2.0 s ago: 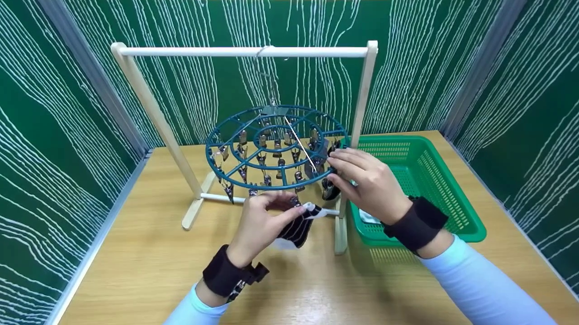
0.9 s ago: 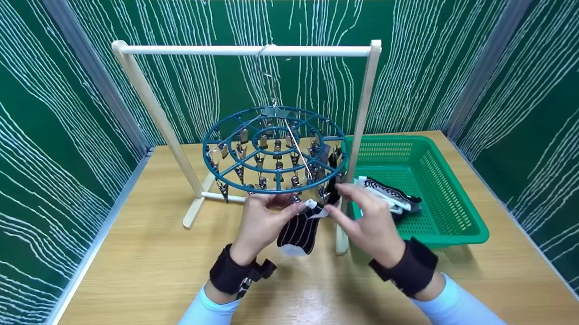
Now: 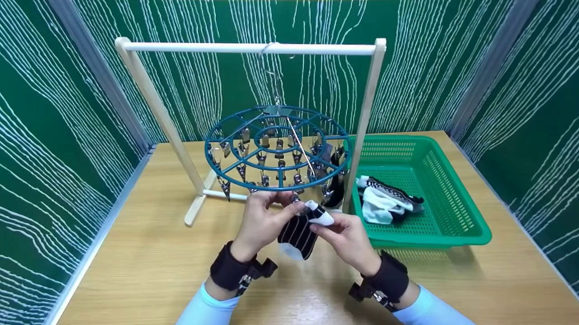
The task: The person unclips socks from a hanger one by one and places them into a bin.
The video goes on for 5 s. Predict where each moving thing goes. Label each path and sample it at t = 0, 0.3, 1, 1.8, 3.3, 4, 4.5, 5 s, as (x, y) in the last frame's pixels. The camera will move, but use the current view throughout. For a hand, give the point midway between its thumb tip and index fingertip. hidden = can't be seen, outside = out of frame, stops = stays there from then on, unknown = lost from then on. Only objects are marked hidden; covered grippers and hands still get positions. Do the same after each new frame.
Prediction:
black sock with white stripes: (299, 231) (303, 232) (342, 225) (399, 170) (393, 203) stops
left hand: (313, 200) (311, 201) (306, 198) (308, 197) (309, 195) (310, 195) (309, 198) (301, 200)
right hand: (322, 224) (325, 226) (365, 217) (418, 158) (395, 186) (378, 163) (352, 168) (350, 168)

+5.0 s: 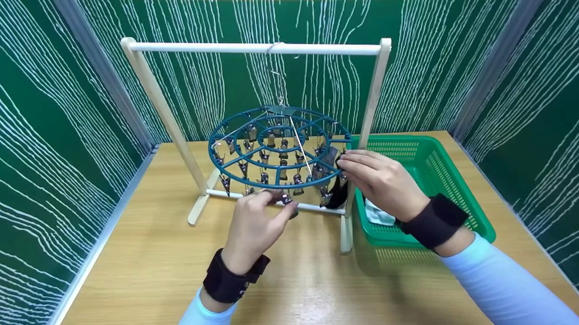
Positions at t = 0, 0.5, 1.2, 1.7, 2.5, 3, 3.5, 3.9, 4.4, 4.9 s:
plain black sock: (337, 194) (337, 194) (337, 194) (337, 194) (337, 194) (337, 194) (337, 194) (337, 194) (296, 230) (300, 229)
left hand: (304, 200) (292, 192) (275, 180) (253, 173) (296, 185) (276, 179) (274, 182) (306, 194) (314, 201) (310, 201)
right hand: (354, 168) (348, 169) (338, 173) (351, 162) (331, 179) (343, 165) (343, 165) (344, 164) (344, 168) (351, 177)

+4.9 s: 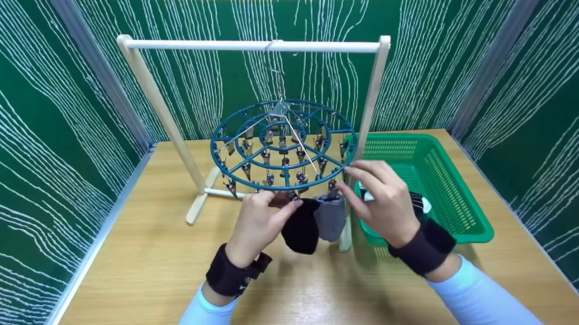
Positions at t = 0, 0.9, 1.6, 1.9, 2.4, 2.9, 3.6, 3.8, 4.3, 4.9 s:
plain black sock: (300, 227) (301, 223) (305, 229) (308, 228) (329, 237) (370, 197) (394, 162) (394, 165) (381, 183) (380, 188)
right hand: (350, 175) (320, 230) (320, 229) (324, 229) (349, 219) (392, 181) (415, 145) (413, 150) (403, 174) (398, 183)

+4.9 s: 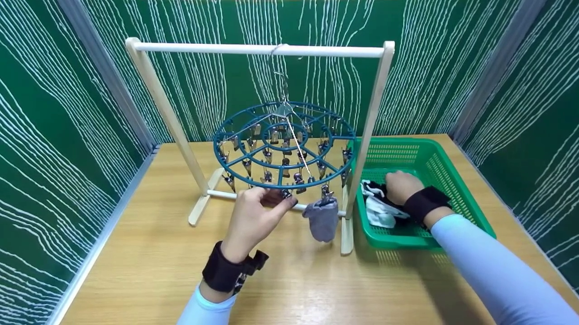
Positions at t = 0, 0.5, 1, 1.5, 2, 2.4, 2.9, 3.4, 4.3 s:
plain black sock: (382, 191) (397, 194) stops
grey sock: (322, 219) (322, 219) (322, 219) (322, 219) (322, 219) (322, 219) (322, 219) (322, 219) (303, 230)
left hand: (304, 197) (304, 196) (301, 196) (299, 196) (289, 194) (275, 188) (300, 198) (311, 193) (308, 195)
right hand: (400, 187) (396, 174) (382, 159) (352, 165) (349, 165) (347, 167) (340, 170) (332, 174) (342, 188)

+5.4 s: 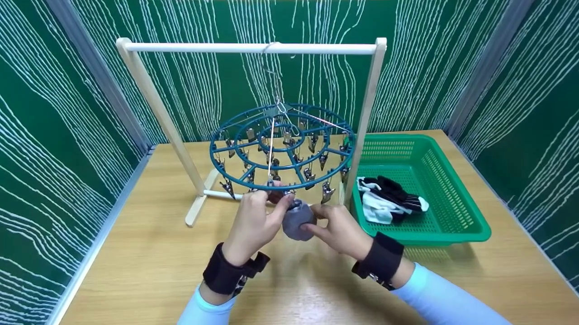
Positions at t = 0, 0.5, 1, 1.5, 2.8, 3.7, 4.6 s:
grey sock: (299, 222) (301, 225) (308, 229) (326, 226) (390, 179) (398, 174) hidden
right hand: (313, 221) (315, 220) (325, 219) (341, 212) (408, 163) (414, 164) (394, 186)

